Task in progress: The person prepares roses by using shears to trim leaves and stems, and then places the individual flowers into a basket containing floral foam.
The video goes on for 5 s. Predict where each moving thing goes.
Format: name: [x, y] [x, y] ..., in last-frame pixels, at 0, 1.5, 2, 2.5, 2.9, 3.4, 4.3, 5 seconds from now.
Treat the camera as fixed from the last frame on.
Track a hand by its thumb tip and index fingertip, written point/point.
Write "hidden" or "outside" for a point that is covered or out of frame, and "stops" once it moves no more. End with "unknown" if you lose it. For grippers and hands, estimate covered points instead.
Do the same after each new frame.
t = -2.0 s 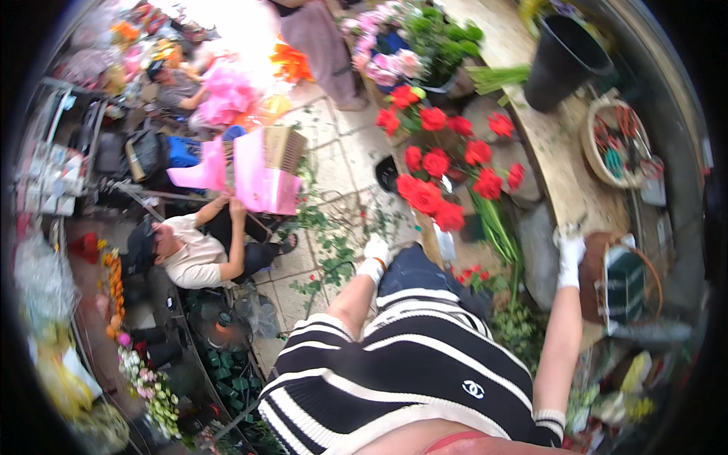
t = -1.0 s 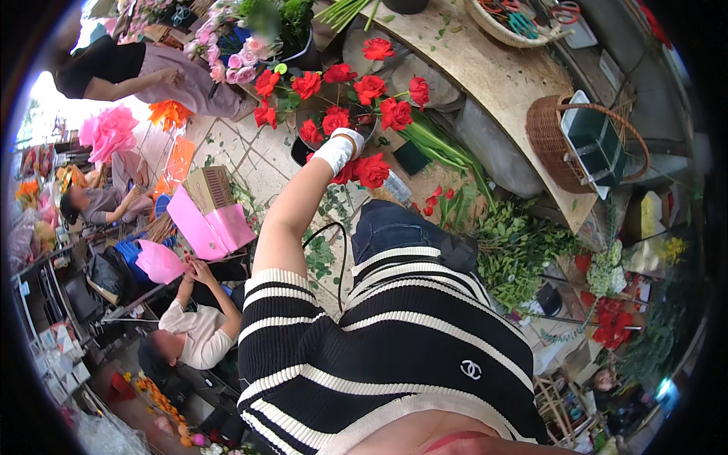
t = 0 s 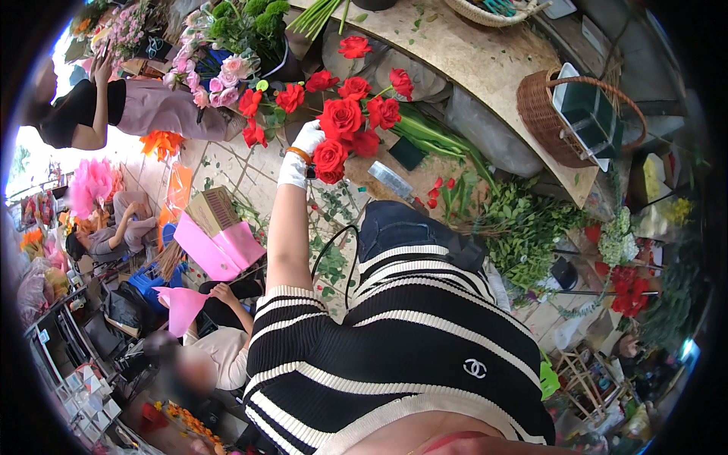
metal pruning shears: hidden [513, 177] [497, 188] [467, 220] [459, 219] [477, 240] [545, 292] [560, 268]
long-stemmed red rose: [340, 121] [309, 16] [509, 128] [505, 70] [506, 70] [517, 100] [563, 198] [627, 128]
left hand: [336, 131]/[338, 122] [394, 68]/[401, 54] [487, 185]/[499, 173] [476, 187]/[485, 182] [469, 184]/[477, 179] [472, 215]/[483, 206] [519, 258]/[520, 248] [577, 203]/[585, 195]
right hand: [483, 269]/[486, 259] [493, 184]/[518, 167] [473, 205]/[483, 193] [452, 218]/[468, 215] [444, 217]/[463, 214] [462, 238]/[476, 228] [533, 297]/[540, 287] [546, 279]/[551, 264]

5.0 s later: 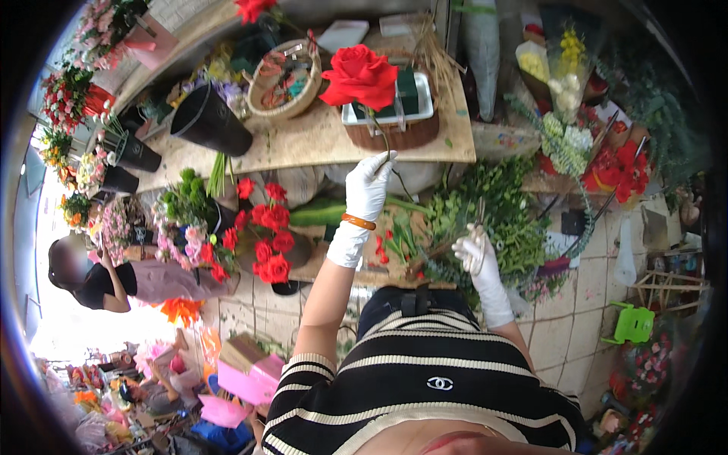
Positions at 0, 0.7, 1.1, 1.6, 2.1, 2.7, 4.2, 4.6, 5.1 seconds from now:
metal pruning shears: [478, 222] [448, 198] [448, 191] [445, 213] [436, 212] [451, 232] [384, 198] [429, 193] [430, 202]
long-stemmed red rose: [359, 80] [366, 34] [332, 63] [285, 109] [333, 113] stops
long-stemmed red rose: hidden hidden hidden hidden hidden hidden [158, 170] [275, 121] [385, 70]
left hand: [391, 165]/[391, 153] [401, 119]/[403, 111] [404, 124]/[409, 118] [342, 162]/[344, 156] [332, 166]/[324, 160] [281, 224]/[278, 225] [234, 169]/[238, 160] [364, 168]/[366, 152] [403, 186]/[409, 178]
right hand: [467, 242]/[470, 227] [444, 218]/[436, 210] [441, 212]/[436, 203] [444, 225]/[437, 220] [434, 219]/[427, 215] [449, 227]/[443, 227] [375, 220]/[380, 190] [416, 217]/[421, 197] [422, 224]/[425, 205]

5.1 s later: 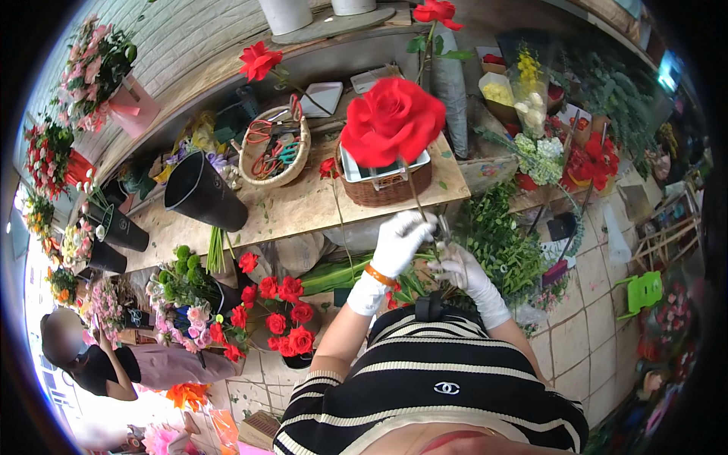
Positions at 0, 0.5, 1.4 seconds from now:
metal pruning shears: [446, 241] [480, 252] [486, 256]
long-stemmed red rose: [392, 123] [287, 130] [374, 323]
left hand: [428, 229]/[430, 221] [418, 182]/[422, 179] [473, 256]/[477, 247]
right hand: [444, 262]/[441, 245] [476, 275]/[469, 261] [494, 251]/[481, 248]

